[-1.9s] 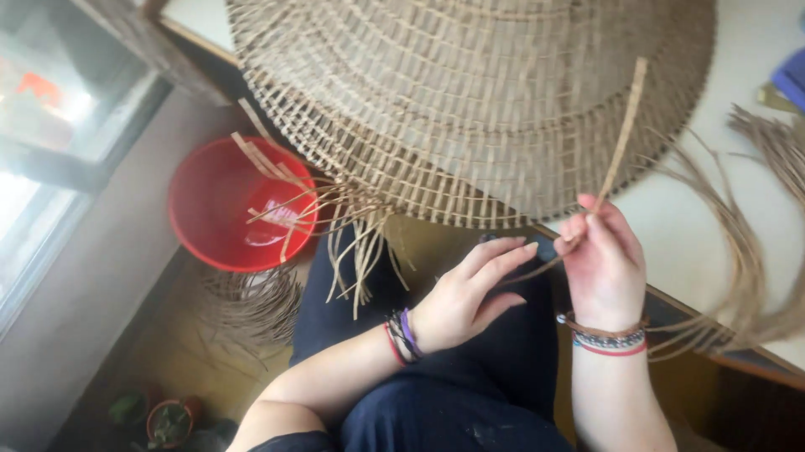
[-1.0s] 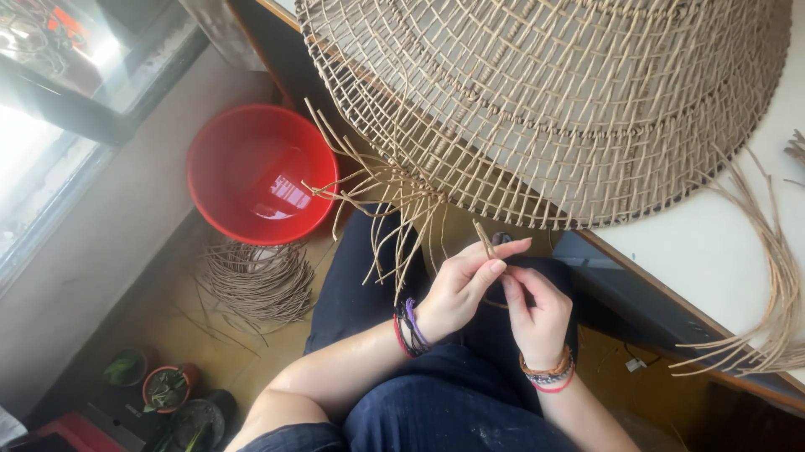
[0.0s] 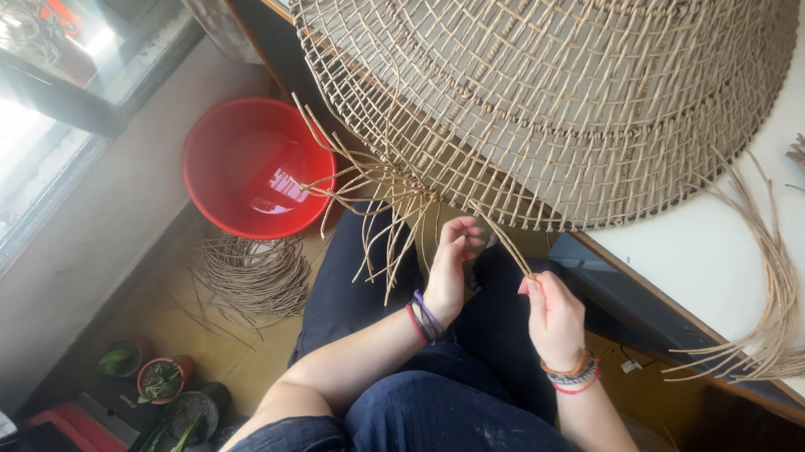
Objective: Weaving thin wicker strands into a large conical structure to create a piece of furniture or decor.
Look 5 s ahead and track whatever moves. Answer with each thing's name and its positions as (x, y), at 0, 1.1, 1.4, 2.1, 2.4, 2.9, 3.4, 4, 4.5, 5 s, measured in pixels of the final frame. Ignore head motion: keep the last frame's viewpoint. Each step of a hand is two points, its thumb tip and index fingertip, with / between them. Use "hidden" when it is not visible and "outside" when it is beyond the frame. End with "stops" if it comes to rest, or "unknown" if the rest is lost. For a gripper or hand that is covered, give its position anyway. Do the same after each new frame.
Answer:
thin wicker strand: (526, 271) (496, 217) (463, 205) (440, 204) (438, 202) (438, 197) (446, 209) (448, 213) (454, 226) (449, 220)
left hand: (464, 241)/(476, 220) (446, 223)/(437, 213) (454, 212)/(436, 203) (445, 208)/(437, 207) (446, 208)/(435, 202) (447, 210)/(454, 204) (442, 226)/(439, 278) (458, 250)/(444, 261) (464, 231)/(458, 234) (450, 211)/(456, 165)
right hand: (532, 279)/(519, 293) (531, 240)/(517, 226) (470, 205)/(463, 199) (452, 197)/(450, 196) (446, 190)/(455, 193) (448, 202)/(448, 191) (455, 232)/(454, 214) (458, 239)/(465, 234) (449, 265)/(449, 237) (462, 233)/(452, 237)

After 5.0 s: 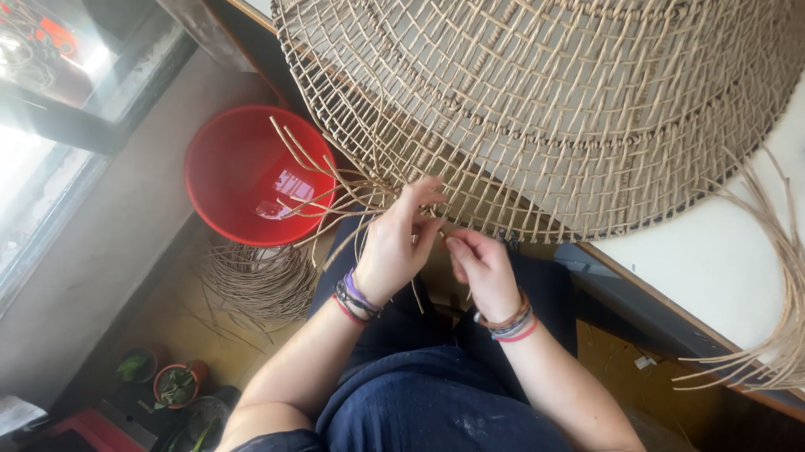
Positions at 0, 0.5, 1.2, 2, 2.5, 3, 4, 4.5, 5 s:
thin wicker strand: (435, 229) (427, 228) (437, 211) (422, 209) (429, 217) (436, 217) hidden hidden hidden
left hand: (435, 220)/(436, 175) (406, 178)/(442, 201) (386, 137)/(419, 162) (410, 253)/(405, 289) (380, 284)/(402, 256) (436, 224)/(445, 206) (396, 221)/(396, 209) (490, 284)/(508, 281) (658, 299)/(676, 311)
right hand: (451, 239)/(441, 244) (441, 236)/(434, 236) (444, 252)/(439, 263) (448, 216)/(438, 169) (434, 212)/(427, 179) (440, 211)/(420, 178) (404, 205)/(360, 187) (525, 278)/(543, 236) (793, 319)/outside

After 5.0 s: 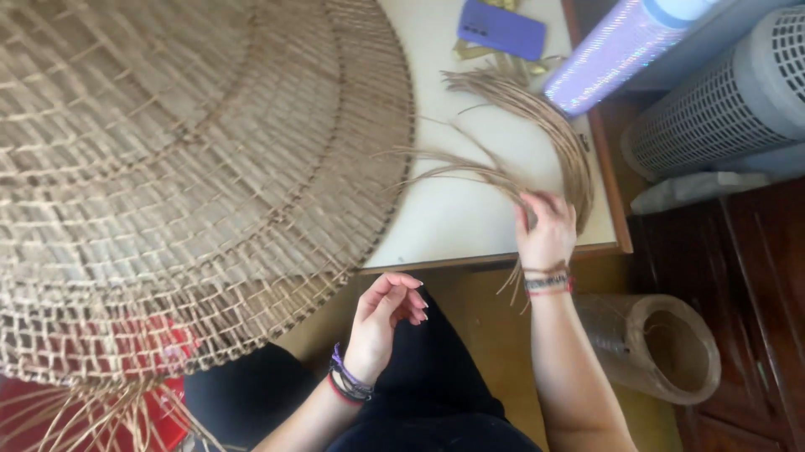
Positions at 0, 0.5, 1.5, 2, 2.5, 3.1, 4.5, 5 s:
thin wicker strand: hidden (559, 212) (318, 436) (290, 443) (303, 384) (358, 360) (259, 351) (240, 359)
left hand: (399, 287)/(415, 286) (418, 274)/(427, 252) (234, 406)/(262, 377) (216, 415)/(238, 427) (230, 381)/(261, 380) (277, 334)/(272, 331) (234, 365)/(247, 349) (277, 343)/(274, 336)
right hand: (517, 205)/(523, 195) (579, 163)/(573, 162) (316, 356)/(312, 372) (296, 400)/(295, 397) (331, 381)/(331, 389) (365, 352)/(354, 351) (250, 376)/(236, 377) (215, 377)/(212, 372)

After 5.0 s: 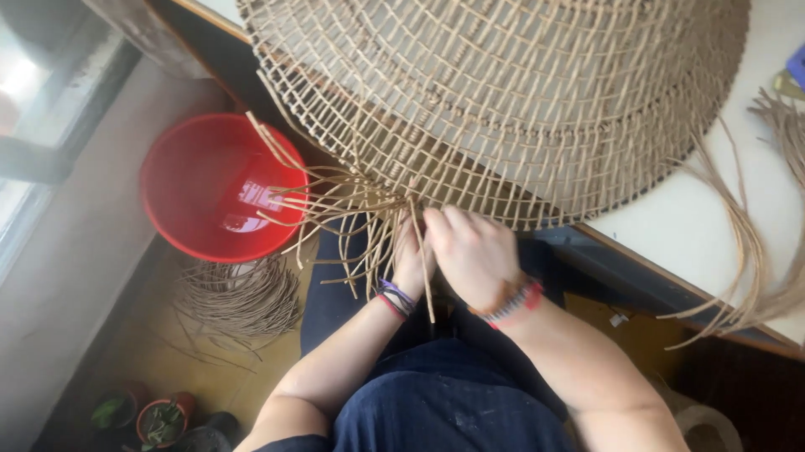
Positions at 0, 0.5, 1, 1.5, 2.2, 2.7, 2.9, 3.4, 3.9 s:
thin wicker strand: (421, 220) (426, 221) (418, 218) (404, 227) (403, 213) (403, 218) (402, 221) (405, 209) (410, 210)
left hand: (437, 227)/(429, 219) (430, 277)/(438, 294) (425, 215)/(416, 219) (416, 277)/(433, 260) (327, 165)/(358, 189) (332, 166)/(363, 194) (352, 262)/(386, 260) (367, 240)/(376, 267) (362, 262)/(414, 259)
right hand: (430, 223)/(433, 217) (440, 259)/(423, 265) (431, 233)/(438, 212) (424, 247)/(413, 248) (424, 234)/(428, 239) (427, 246)/(428, 247) (421, 281)/(413, 254) (411, 268)/(404, 263) (428, 245)/(426, 235)

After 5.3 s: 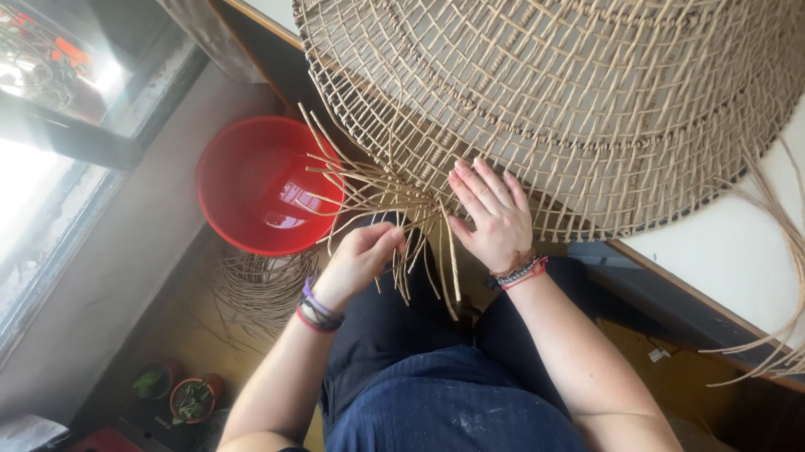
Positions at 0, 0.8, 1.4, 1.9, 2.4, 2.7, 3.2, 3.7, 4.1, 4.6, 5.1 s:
thin wicker strand: hidden outside outside (671, 282) (700, 325) (707, 364) (629, 365) (537, 305) (515, 291) (529, 262) (472, 213)
left hand: (396, 232)/(402, 252) (609, 342)/(624, 343) (666, 338)/(677, 341) (660, 259)/(678, 270) (730, 204)/(749, 215) (753, 209)/(763, 226) (659, 242)/(689, 230) (519, 222)/(540, 232) (475, 237)/(503, 237) (442, 244)/(459, 220) (461, 228)/(440, 202)
right hand: (446, 214)/(448, 173) (780, 302)/(796, 295) outside (670, 336)/(649, 320) (707, 352)/(698, 349) (762, 399)/(761, 396) (671, 325)/(640, 319) (537, 316)/(526, 314) (522, 308)/(517, 314) (548, 284)/(539, 257) (479, 220)/(474, 204)

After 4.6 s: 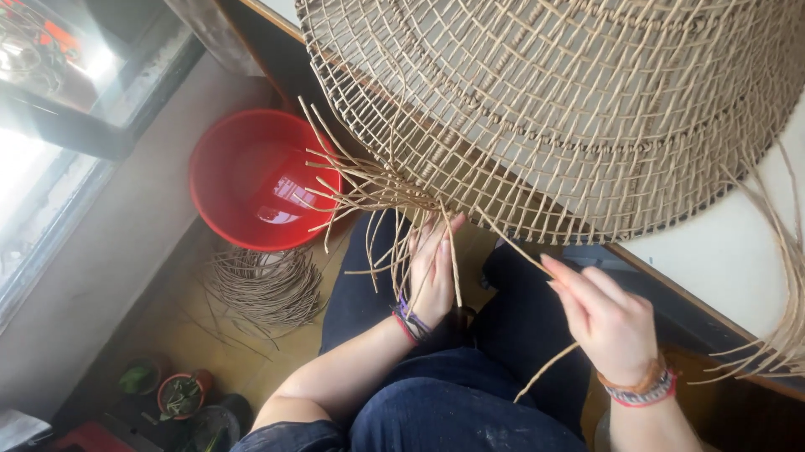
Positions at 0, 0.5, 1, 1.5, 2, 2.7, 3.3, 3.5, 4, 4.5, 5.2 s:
thin wicker strand: (535, 261) (477, 212) (453, 225) (450, 212) (450, 219) (452, 217) (445, 225) (445, 218) (439, 208) hidden hidden
left hand: (449, 242)/(465, 218) (465, 227)/(444, 201) (464, 276)/(465, 291) (464, 224)/(457, 231) (437, 233)/(451, 209) (372, 152)/(394, 196) (396, 265)/(427, 273) (415, 263)/(437, 276) (381, 243)/(379, 284) (568, 331)/(587, 313) (680, 351)/(708, 358)
right hand: (553, 283)/(546, 256) (485, 219)/(481, 203) (466, 255)/(458, 252) (466, 253)/(469, 245) (458, 252)/(450, 252) (457, 240)/(454, 245) (460, 281)/(459, 278) (436, 306)/(437, 298) (446, 218)/(456, 175) (589, 275)/(606, 249) outside

